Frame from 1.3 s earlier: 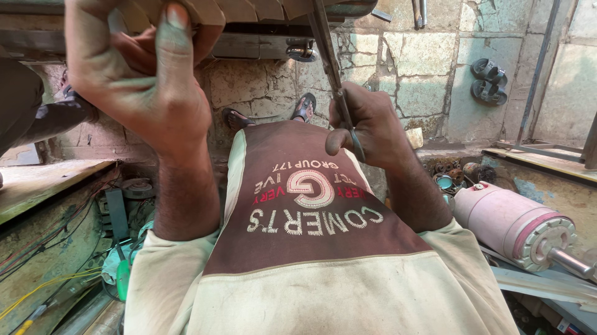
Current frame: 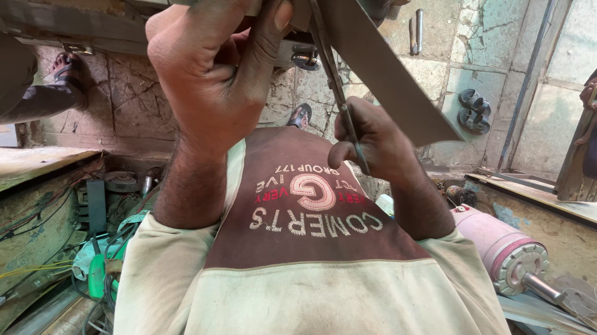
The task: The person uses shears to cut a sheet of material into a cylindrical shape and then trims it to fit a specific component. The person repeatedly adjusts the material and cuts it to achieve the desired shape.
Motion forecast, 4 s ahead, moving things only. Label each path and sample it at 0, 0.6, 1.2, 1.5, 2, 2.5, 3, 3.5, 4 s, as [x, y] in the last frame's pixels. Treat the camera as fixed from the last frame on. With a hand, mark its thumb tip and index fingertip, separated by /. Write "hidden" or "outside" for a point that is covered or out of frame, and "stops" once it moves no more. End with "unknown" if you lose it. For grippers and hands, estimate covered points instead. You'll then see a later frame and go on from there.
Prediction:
metal shears: [333, 74] [327, 81] [326, 85] [325, 83] [331, 83] [320, 83] [326, 83] [326, 84] [330, 78]
brown sheet strip with slit edge: [298, 14] [227, 3] [256, 10] [257, 7] [282, 10] [230, 0] [258, 11] [250, 11] [249, 8]
left hand: [284, 3]/outside [268, 7]/outside [275, 22]/[246, 3] [272, 22]/outside [258, 2]/outside outside [279, 24]/[239, 3] [271, 21]/outside [278, 21]/outside
right hand: [334, 166]/[345, 134] [338, 173]/[333, 139] [321, 165]/[324, 133] [323, 161]/[328, 137] [333, 163]/[345, 136] [329, 165]/[328, 137] [320, 157]/[322, 129] [322, 157]/[330, 135] [332, 159]/[341, 132]

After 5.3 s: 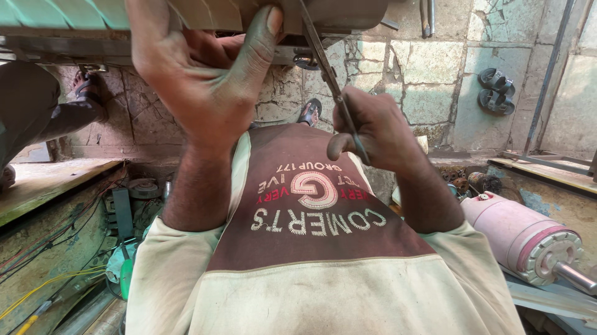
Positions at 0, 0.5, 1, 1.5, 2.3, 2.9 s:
brown sheet strip with slit edge: [229, 13] [198, 7] [211, 7] [214, 3] [212, 3] [207, 7]
left hand: [258, 22]/outside [227, 15]/outside [253, 9]/outside [252, 33]/outside outside [266, 13]/outside
right hand: [332, 154]/[348, 126] [327, 159]/[329, 128] [320, 155]/[326, 125] [334, 153]/[344, 122] [335, 162]/[348, 130] [337, 162]/[333, 133]

